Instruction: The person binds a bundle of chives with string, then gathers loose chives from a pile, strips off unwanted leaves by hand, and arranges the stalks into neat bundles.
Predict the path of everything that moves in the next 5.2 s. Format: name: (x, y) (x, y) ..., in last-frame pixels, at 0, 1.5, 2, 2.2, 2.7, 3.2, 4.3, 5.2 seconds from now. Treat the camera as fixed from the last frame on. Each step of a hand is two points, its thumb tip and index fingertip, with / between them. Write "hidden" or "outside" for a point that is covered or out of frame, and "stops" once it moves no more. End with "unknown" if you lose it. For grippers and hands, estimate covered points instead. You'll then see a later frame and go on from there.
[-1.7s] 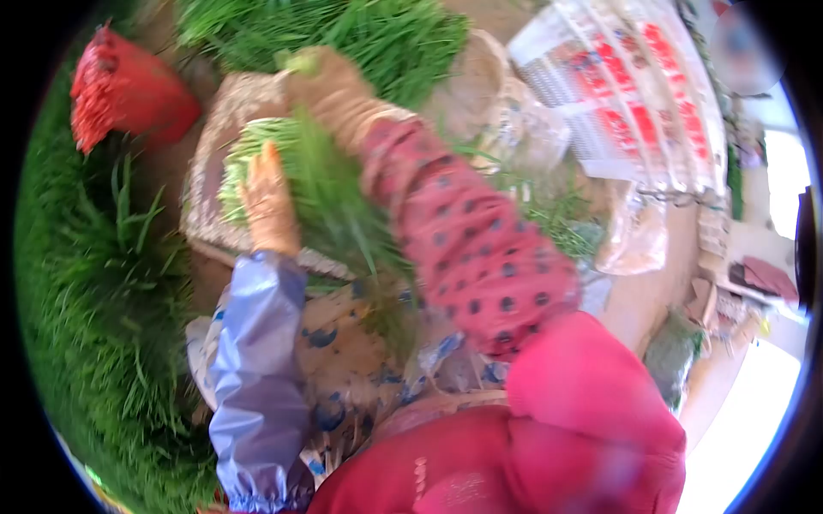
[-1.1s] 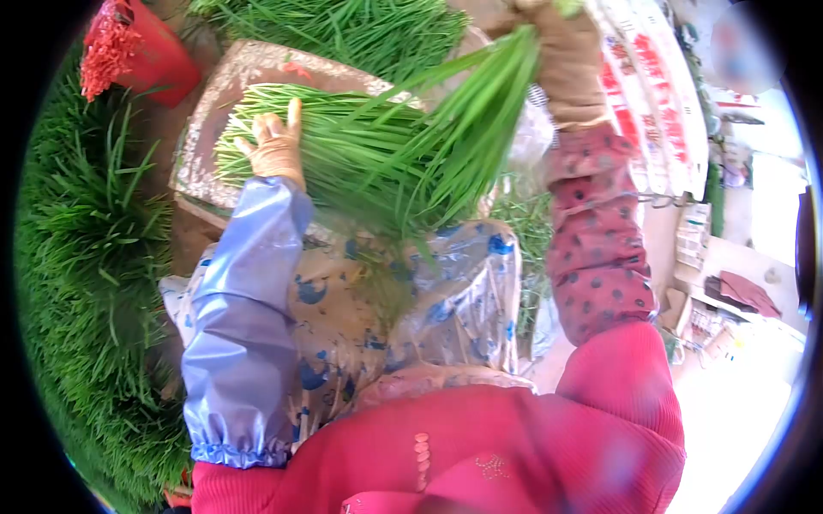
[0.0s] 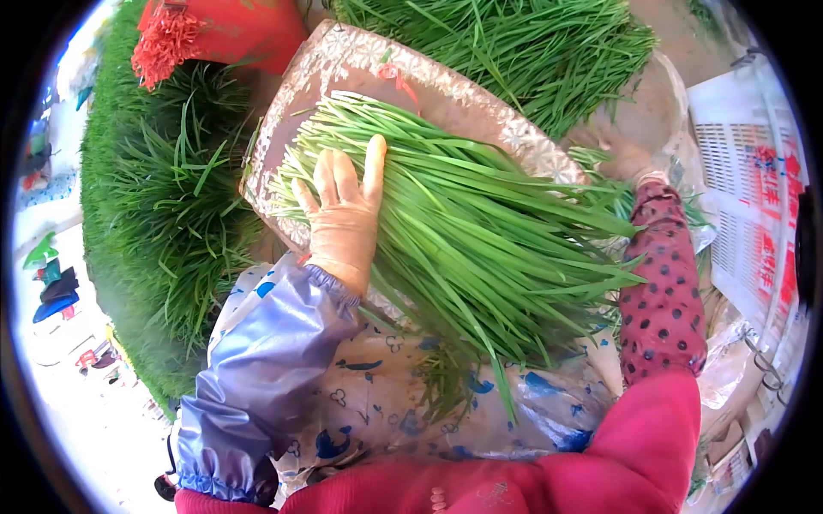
large bundle of chives: (450, 218) (450, 218) (450, 218) (450, 218) (448, 204) (489, 232) (430, 232) (462, 174)
small bunch of chives: (615, 195) hidden hidden hidden hidden hidden (647, 239) (647, 239)
red string: (401, 85) (378, 165) (379, 164) (382, 161) (383, 160) (353, 198) (348, 211) hidden
left hand: (351, 192)/(378, 141) (262, 232)/(293, 223) (314, 263)/(332, 233) (316, 261)/(336, 250) (324, 268)/(333, 263) (350, 213)/(353, 223) (337, 206)/(331, 225) (386, 180)/(393, 175)
right hand: (605, 158)/(604, 138) (390, 163)/(393, 152) (386, 163)/(391, 151) (384, 164)/(391, 153) (387, 164)/(392, 152) (367, 199)/(370, 191) (369, 203)/(370, 193) (394, 120)/(410, 110)

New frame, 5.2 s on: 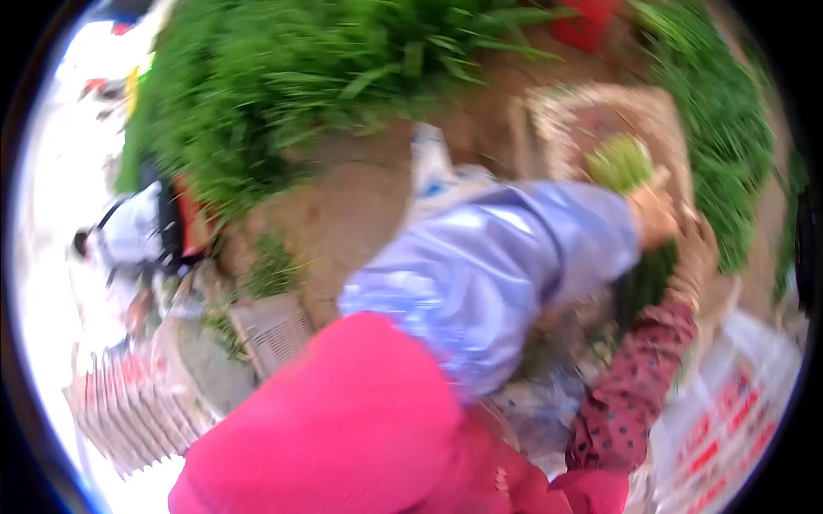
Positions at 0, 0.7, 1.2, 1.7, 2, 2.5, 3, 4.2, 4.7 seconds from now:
large bundle of chives: (643, 244) (668, 256) (720, 217) (694, 274) (681, 251) (681, 264) (663, 261) (664, 254) (682, 257)
red string: hidden hidden hidden hidden (653, 214) (648, 235) (626, 220) (648, 216) (657, 235)
left hand: (657, 225)/(655, 223) (666, 197)/(668, 202) (659, 202)/(664, 204) (683, 229)/(690, 227) (654, 221)/(659, 216) (614, 244)/(663, 189) (623, 217)/(650, 186) (641, 192)/(674, 145) (611, 240)/(665, 182)
right hand: (686, 211)/(685, 209) (702, 336)/(722, 310) (786, 221)/(783, 222) (748, 389)/(775, 357) (679, 256)/(676, 248) (681, 214)/(674, 203) (601, 271)/(599, 268) (566, 321)/(569, 315) (682, 224)/(687, 218)

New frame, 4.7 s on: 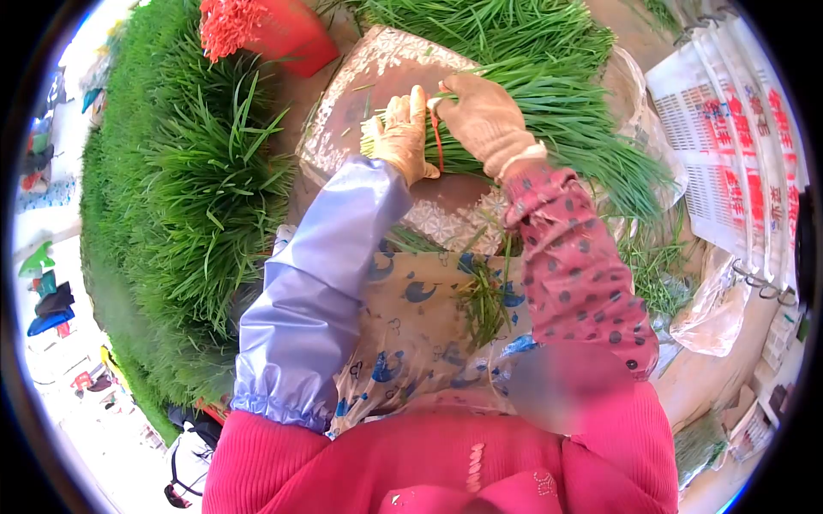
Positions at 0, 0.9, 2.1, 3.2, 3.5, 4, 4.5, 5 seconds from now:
large bundle of chives: (508, 109) (481, 108) (518, 124) (172, 282) (197, 313) (210, 323) (195, 323) hidden
red string: (437, 135) (426, 119) (431, 108) (285, 329) (265, 368) hidden hidden hidden
left hand: (433, 176)/(415, 90) (429, 154)/(409, 95) (492, 154)/(520, 69) (215, 314)/(156, 294) (216, 344)/(207, 319) (244, 329)/(229, 322) (204, 352)/(209, 334) (128, 324)/(108, 346)
right hand: (439, 104)/(451, 88) (426, 75)/(423, 69) (467, 276)/(467, 262) (198, 299)/(190, 273) (220, 338)/(214, 323) (221, 324)/(205, 307) (569, 301)/(578, 260) (650, 322)/(663, 300)

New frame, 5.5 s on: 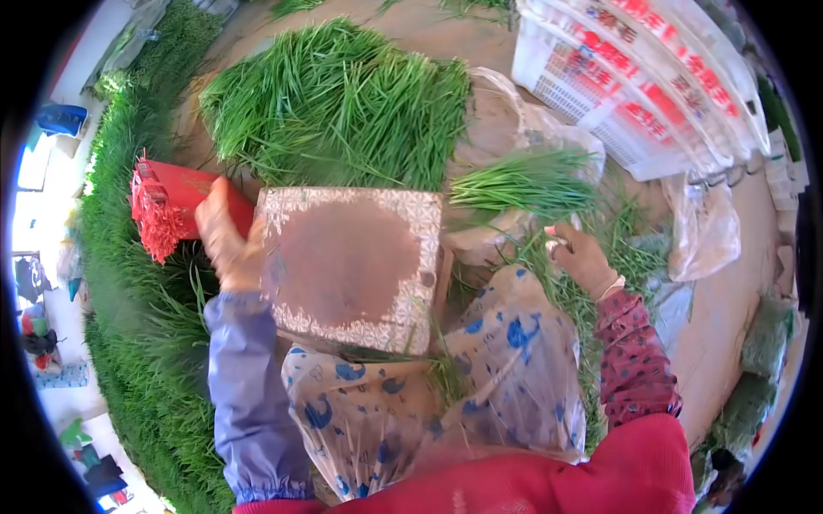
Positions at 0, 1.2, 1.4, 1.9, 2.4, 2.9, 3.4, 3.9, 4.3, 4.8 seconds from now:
loose bunch of chives: hidden (400, 121) (400, 121) (423, 120) (432, 119) (462, 148) (466, 152) (460, 157) (467, 158) (454, 168)
left hand: (257, 219)/(221, 181) (388, 89)/(382, 69) (432, 101)/(403, 69) (417, 108)/(392, 84) (424, 118)/(414, 99) (458, 145)/(469, 112) (476, 163)/(481, 129) (443, 111)/(432, 99) (451, 143)/(468, 134) (380, 116)/(393, 93)
right hand: (554, 247)/(551, 230) (493, 228)/(491, 220) (491, 230)/(490, 223) (485, 230)/(482, 222) (472, 138)/(495, 121) (482, 135)/(481, 133) (478, 135)/(479, 129) (482, 139)/(481, 137) stops

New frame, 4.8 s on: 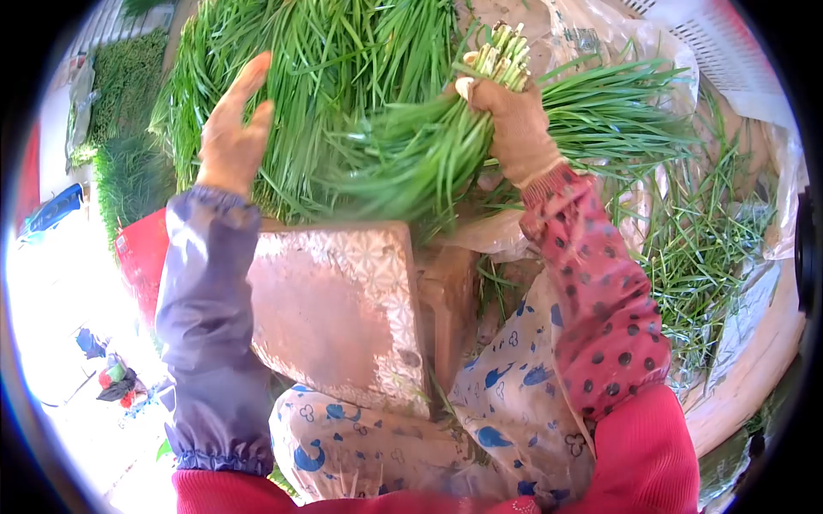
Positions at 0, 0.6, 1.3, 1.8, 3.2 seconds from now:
loose bunch of chives: (431, 148) (767, 360) outside outside outside
left hand: (265, 107)/(267, 59) (229, 378)/(213, 352) outside outside outside

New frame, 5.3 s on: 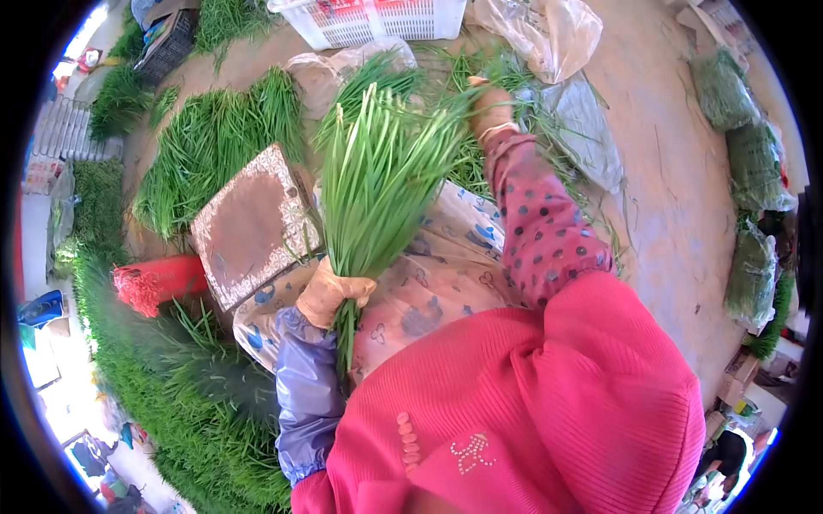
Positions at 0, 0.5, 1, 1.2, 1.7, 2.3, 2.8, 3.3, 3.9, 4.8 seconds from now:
loose bunch of chives: (366, 199) (351, 209) (331, 187) (342, 192) (396, 200) (408, 215) (409, 229) (406, 220) (398, 219) (384, 237)
left hand: (371, 287)/(374, 257) (354, 298)/(357, 266) (343, 277)/(335, 248) (347, 284)/(342, 255) (352, 282)/(354, 262) (348, 264)/(363, 222) (340, 276)/(382, 228) (335, 259)/(378, 213) (325, 248)/(378, 211) (320, 258)/(377, 222)
right hand: (474, 89)/(475, 85) (567, 69)/(571, 68) (399, 179)/(399, 160) (475, 105)/(472, 98) (453, 152)/(445, 135) (456, 143)/(449, 114) (519, 129)/(516, 126) (510, 187)/(489, 137) (482, 132)/(479, 112) (475, 114)/(472, 91)

